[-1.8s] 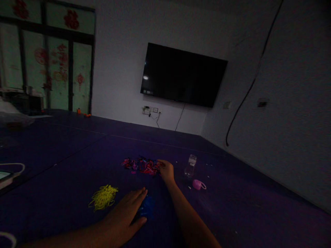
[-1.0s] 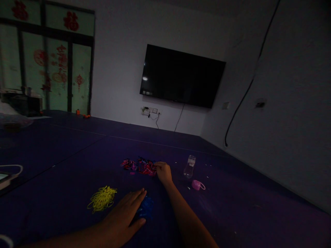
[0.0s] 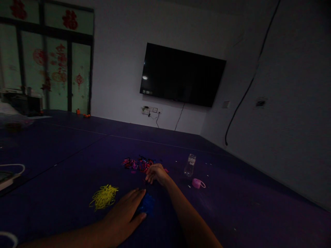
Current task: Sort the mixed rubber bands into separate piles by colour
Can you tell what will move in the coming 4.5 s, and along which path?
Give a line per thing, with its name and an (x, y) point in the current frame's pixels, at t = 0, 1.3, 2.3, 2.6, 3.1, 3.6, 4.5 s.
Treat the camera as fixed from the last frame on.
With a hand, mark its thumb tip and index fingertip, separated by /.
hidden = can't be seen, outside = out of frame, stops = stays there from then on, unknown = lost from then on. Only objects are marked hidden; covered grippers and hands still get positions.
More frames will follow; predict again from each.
blue rubber band: hidden hidden hidden hidden (148, 161) (147, 183) hidden
left hand: (142, 214)/(147, 192) (141, 221)/(149, 195) (140, 221)/(148, 195) (143, 222)/(149, 196) (140, 221)/(148, 195) (140, 213)/(142, 183) (140, 217)/(146, 189)
right hand: (149, 172)/(146, 175) (145, 162)/(142, 162) (148, 162)/(145, 166) (147, 164)/(145, 168) (149, 159)/(145, 163) (144, 176)/(147, 183) (156, 158)/(155, 163)

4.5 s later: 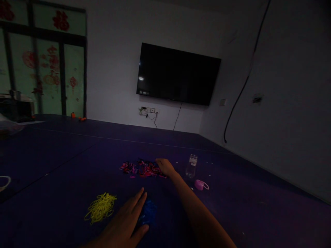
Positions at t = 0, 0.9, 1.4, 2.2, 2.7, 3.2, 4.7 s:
right hand: (156, 160)/(155, 166) (153, 160)/(154, 168) (154, 160)/(153, 168) (155, 159)/(155, 167) (153, 162)/(155, 168) (158, 153)/(154, 163) (151, 156)/(150, 170)

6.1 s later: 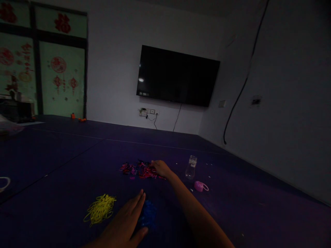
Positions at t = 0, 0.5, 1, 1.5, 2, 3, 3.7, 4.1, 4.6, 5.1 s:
right hand: (151, 161)/(149, 169) (149, 164)/(150, 171) (151, 162)/(150, 166) (153, 166)/(151, 166) (154, 166)/(152, 168) (155, 161)/(153, 162) (143, 171)/(141, 174) (147, 166)/(145, 167) (148, 164)/(145, 167) (146, 167)/(144, 168)

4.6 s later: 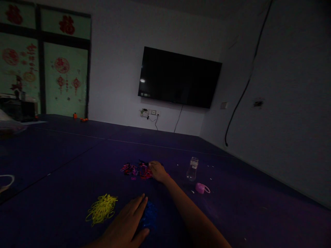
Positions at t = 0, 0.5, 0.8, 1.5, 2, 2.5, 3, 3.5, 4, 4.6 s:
right hand: (149, 165)/(146, 167) (148, 167)/(145, 168) (148, 167)/(145, 167) (151, 160)/(148, 165) (142, 175)/(148, 190) (147, 164)/(147, 171) (149, 168)/(146, 172) (149, 168)/(147, 172) (149, 168)/(146, 172) (152, 161)/(150, 169)

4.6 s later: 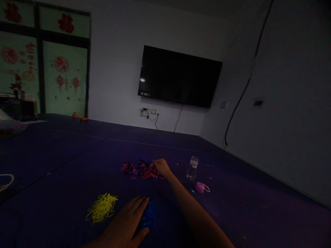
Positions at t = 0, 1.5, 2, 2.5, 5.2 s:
left hand: (142, 231)/(149, 201) (142, 213)/(151, 200) unknown
right hand: (152, 160)/(150, 168) (147, 159)/(144, 160) (146, 159)/(144, 160) (149, 160)/(146, 162) (142, 164)/(140, 166)

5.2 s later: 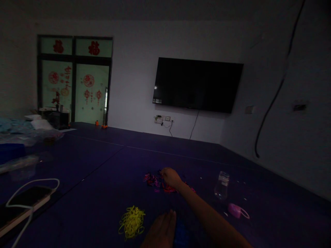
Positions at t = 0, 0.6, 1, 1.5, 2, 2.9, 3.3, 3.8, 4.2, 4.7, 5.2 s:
pile of blue rubber bands: (182, 233) (182, 233) (182, 233) (182, 233) (182, 233) (179, 233) (178, 236) (177, 238) (176, 236) (177, 234) (175, 225)
left hand: (168, 237)/(176, 213) outside/(175, 217) outside/(176, 215) unknown
right hand: (163, 175)/(161, 177) (178, 184)/(176, 187) (178, 185)/(176, 187) (179, 185)/(177, 186) (179, 184)/(176, 182) (186, 221)/(173, 213) (182, 223)/(169, 208) outside/(171, 212) outside/(171, 211) outside/(172, 210) (191, 234)/(187, 240)

